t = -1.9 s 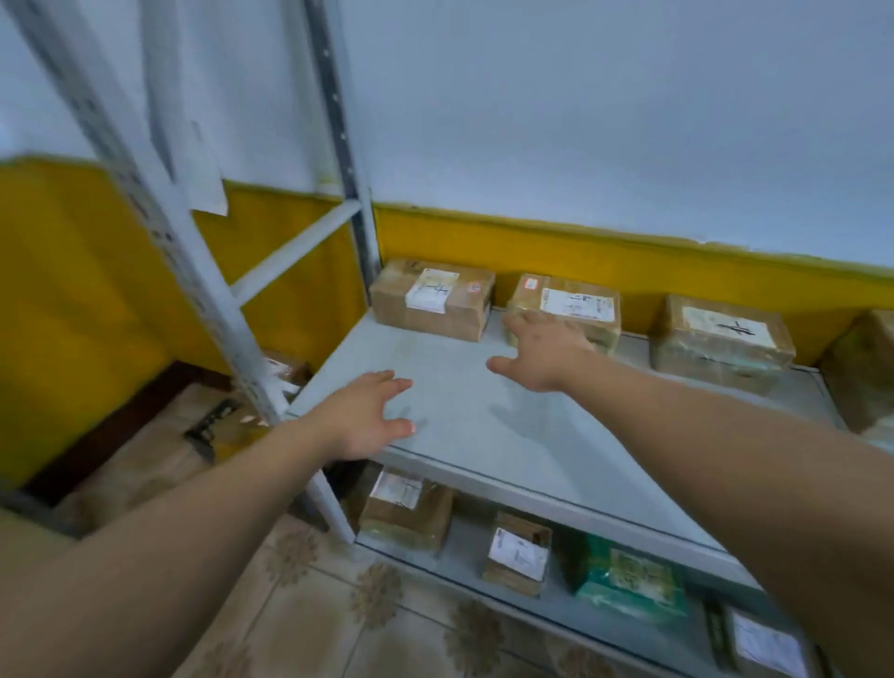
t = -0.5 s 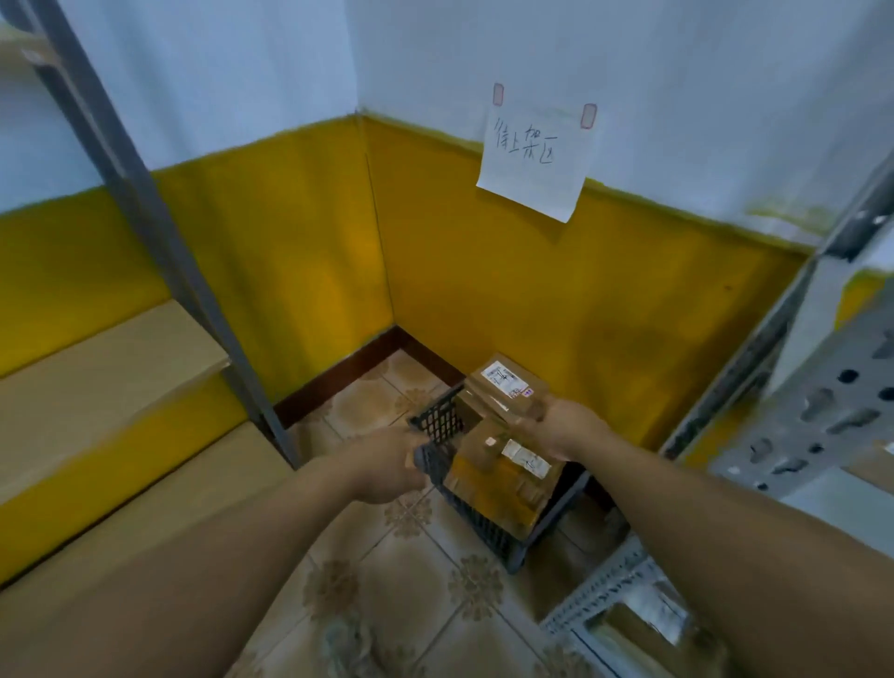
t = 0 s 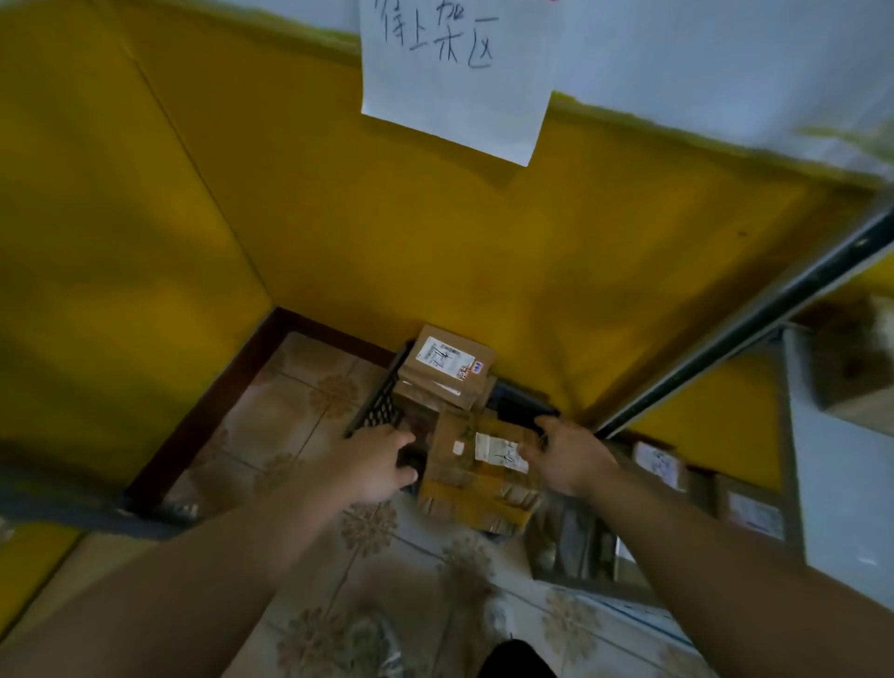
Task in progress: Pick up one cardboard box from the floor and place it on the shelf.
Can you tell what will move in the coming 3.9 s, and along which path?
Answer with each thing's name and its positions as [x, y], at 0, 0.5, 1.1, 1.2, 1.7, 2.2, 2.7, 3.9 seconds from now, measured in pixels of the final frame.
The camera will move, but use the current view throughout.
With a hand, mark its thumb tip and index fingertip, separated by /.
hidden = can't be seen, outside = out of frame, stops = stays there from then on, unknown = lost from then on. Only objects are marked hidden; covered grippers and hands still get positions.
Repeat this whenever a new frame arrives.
large cardboard box with green print and yellow tape: [482, 468] [479, 454] [480, 474] [480, 473] [445, 440] [386, 467] hidden hidden
left hand: [419, 466]/[415, 427] [443, 444]/[428, 423] [441, 460]/[436, 429] [438, 462]/[430, 429] [380, 439]/[368, 378] [245, 463]/[126, 345] unknown
right hand: [517, 437]/[536, 415] [505, 442]/[516, 431] [513, 449]/[530, 431] [510, 448]/[531, 428] [504, 452]/[542, 403] [515, 491]/[574, 356] unknown

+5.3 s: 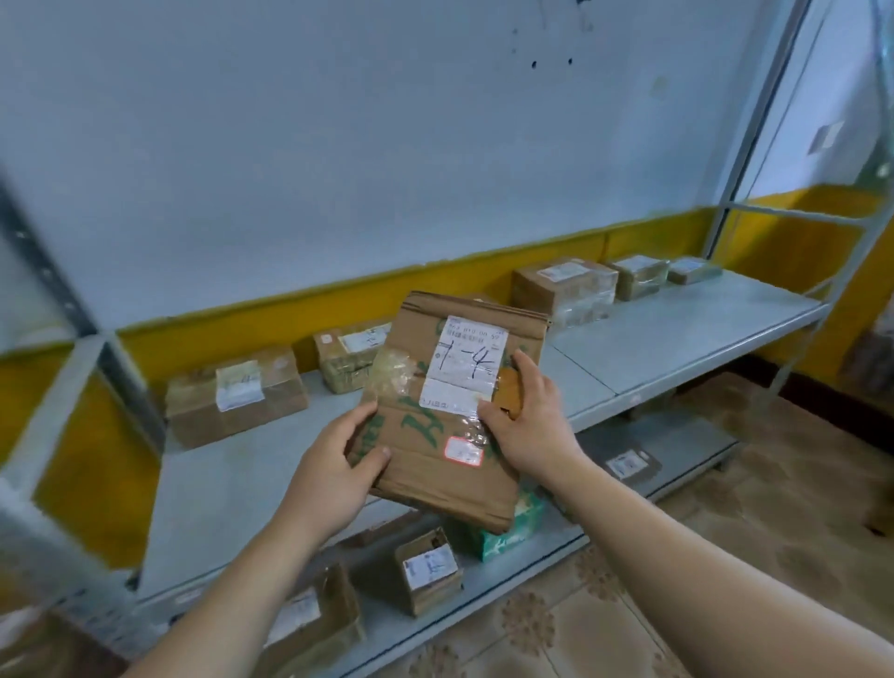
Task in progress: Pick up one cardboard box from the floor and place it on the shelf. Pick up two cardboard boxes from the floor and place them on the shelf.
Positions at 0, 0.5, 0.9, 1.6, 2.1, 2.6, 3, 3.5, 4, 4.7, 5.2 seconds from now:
large cardboard box with green print and yellow tape: [450, 405] [350, 439] [327, 439] [265, 451] [236, 464] [230, 464] [229, 463] [230, 439] [230, 439] [230, 439] hidden
left hand: [383, 442]/[377, 396] [304, 440]/[279, 424] [279, 433]/[253, 423] [231, 447]/[206, 427] [233, 422]/[202, 410] [259, 423]/[220, 408] [254, 422]/[218, 407] [231, 454]/[195, 417] outside outside outside
right hand: [478, 398]/[516, 346] [374, 411]/[388, 379] [360, 386]/[366, 363] [290, 425]/[302, 397] [343, 434]/[359, 414] [379, 472]/[390, 439] [378, 472]/[388, 441] [346, 419]/[352, 388] outside/[32, 575] outside outside

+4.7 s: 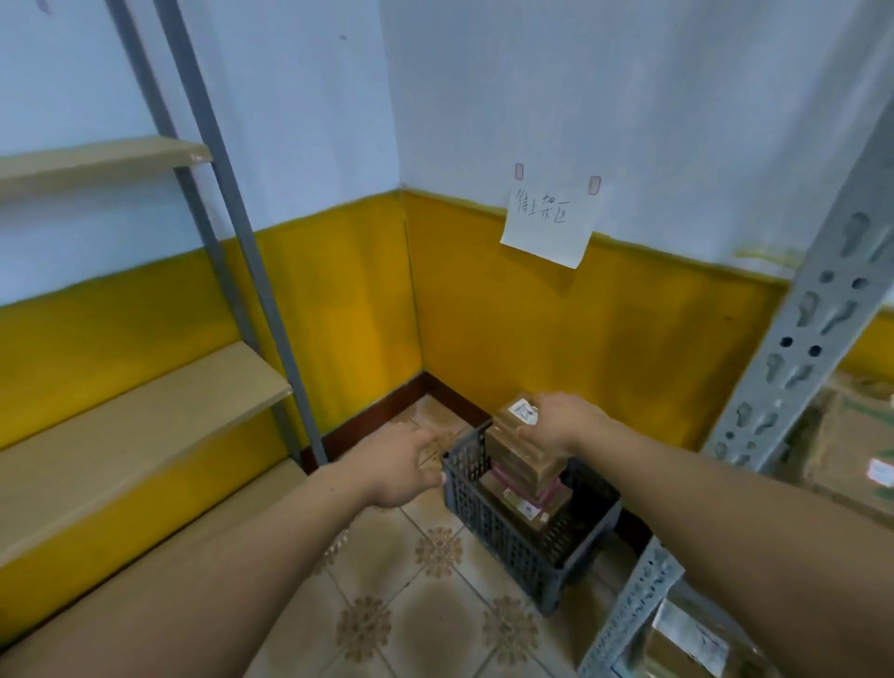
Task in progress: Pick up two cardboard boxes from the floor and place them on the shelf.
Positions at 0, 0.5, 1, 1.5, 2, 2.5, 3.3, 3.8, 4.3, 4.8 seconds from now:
flat cardboard box with blue-marked sticker: [522, 415] [522, 415] [522, 415] [532, 419] [524, 431] [505, 443] [469, 432] [476, 433] [481, 436] [468, 403]
flat cardboard box with red stickers: hidden [519, 438] [519, 438] [519, 438] [519, 438] [519, 438] [524, 425] [523, 440] [522, 444] [520, 405]
left hand: [448, 472]/[444, 425] [468, 410]/[468, 395] [478, 380]/[478, 378] [502, 415]/[502, 414] [504, 425]/[503, 415] [489, 433]/[485, 423] [457, 430]/[452, 412] [464, 431]/[457, 414] [469, 433]/[461, 416] [453, 400]/[451, 382]
right hand: [514, 426]/[531, 402] [539, 380]/[554, 372] [547, 377]/[567, 377] [548, 425]/[563, 418] [542, 425]/[560, 416] [530, 429]/[533, 415] [522, 437]/[543, 422] [520, 442]/[549, 432] [521, 446]/[553, 443] [528, 412]/[549, 399]

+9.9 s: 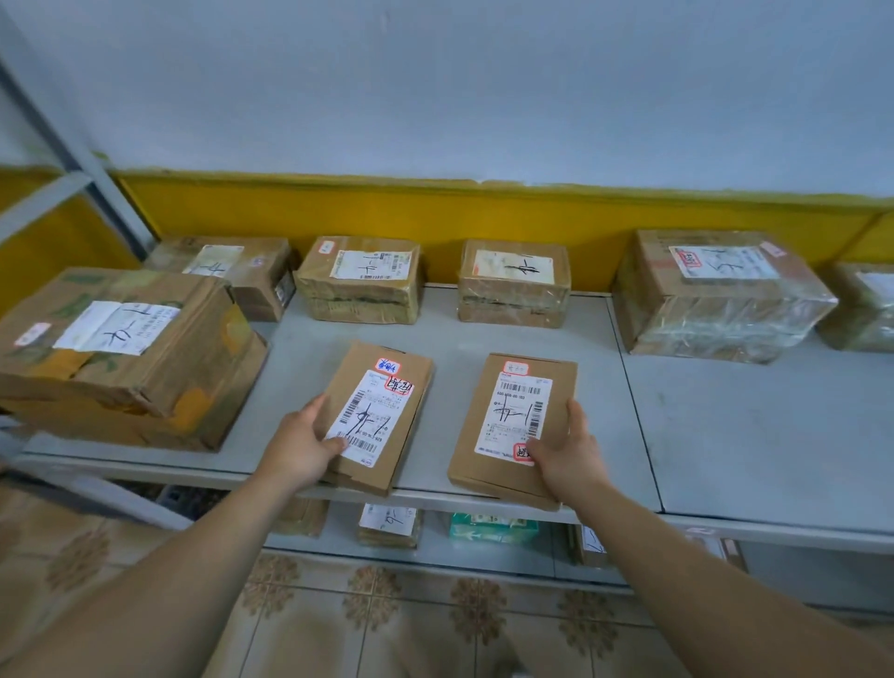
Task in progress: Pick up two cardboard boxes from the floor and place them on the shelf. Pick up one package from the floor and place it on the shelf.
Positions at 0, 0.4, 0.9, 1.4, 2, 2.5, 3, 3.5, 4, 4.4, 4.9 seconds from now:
flat cardboard box with blue-marked sticker: [372, 417] [367, 409] [343, 397] [352, 399] [347, 401] [348, 401] [343, 414] [348, 414] [348, 414] [348, 414] hidden
flat cardboard box with red stickers: [515, 426] [517, 429] [518, 430] [521, 438] [517, 432] [535, 418] [532, 430] [524, 423] [524, 423] [524, 423] hidden
left hand: [345, 439]/[326, 393] [417, 456]/[376, 405] [354, 457]/[326, 382] [383, 398]/[351, 357] [378, 399]/[354, 356] [408, 402]/[381, 358] [394, 414]/[371, 368] [379, 417]/[376, 369] [269, 429]/[266, 353] outside outside
right hand: [531, 439]/[569, 395] [513, 457]/[518, 404] [508, 432]/[526, 398] [492, 436]/[512, 390] [472, 398]/[486, 356] [488, 396]/[518, 355] [479, 409]/[512, 368] [481, 376]/[513, 342] [341, 321]/[379, 265] outside/[47, 307] outside

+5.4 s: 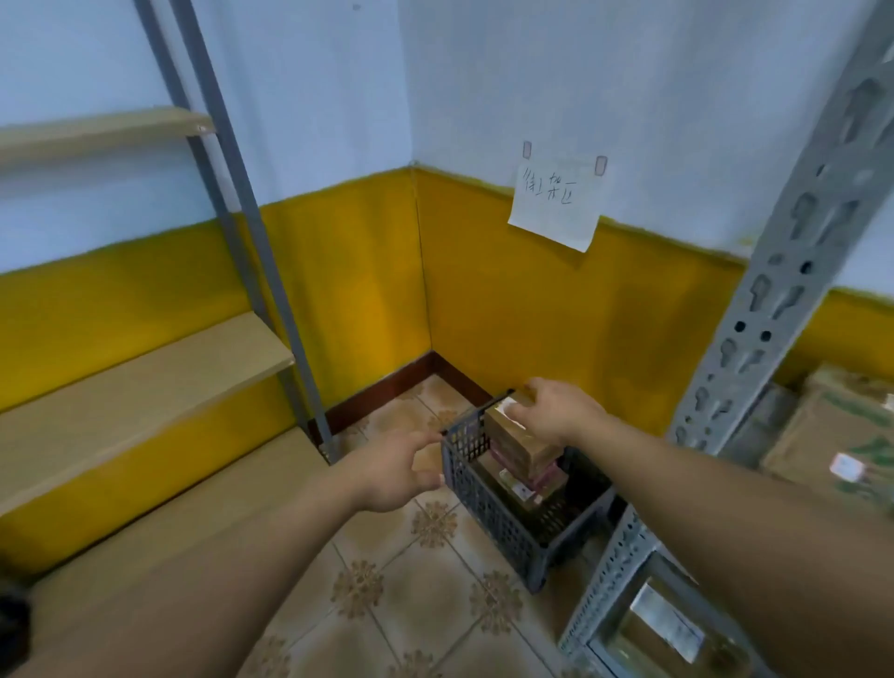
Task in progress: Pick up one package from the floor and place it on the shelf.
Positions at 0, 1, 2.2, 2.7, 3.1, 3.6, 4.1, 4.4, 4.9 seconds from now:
clear-taped brown package marked 1-5: [520, 438] [520, 438] [523, 406] [506, 304] [473, 236] [446, 180] [249, 193] [215, 321] hidden
left hand: [446, 473]/[440, 427] [465, 375]/[470, 368] [495, 400]/[499, 384] [480, 300]/[482, 271] [454, 237]/[441, 180] [415, 215]/[396, 173] [296, 261]/[247, 171] [270, 369]/[211, 272] unknown
right hand: [501, 400]/[528, 376] [532, 369]/[545, 381] [548, 410]/[577, 411] [520, 322]/[573, 313] [511, 262]/[549, 243] [524, 190]/[606, 153] [377, 190]/[444, 86] [389, 318]/[514, 236] unknown

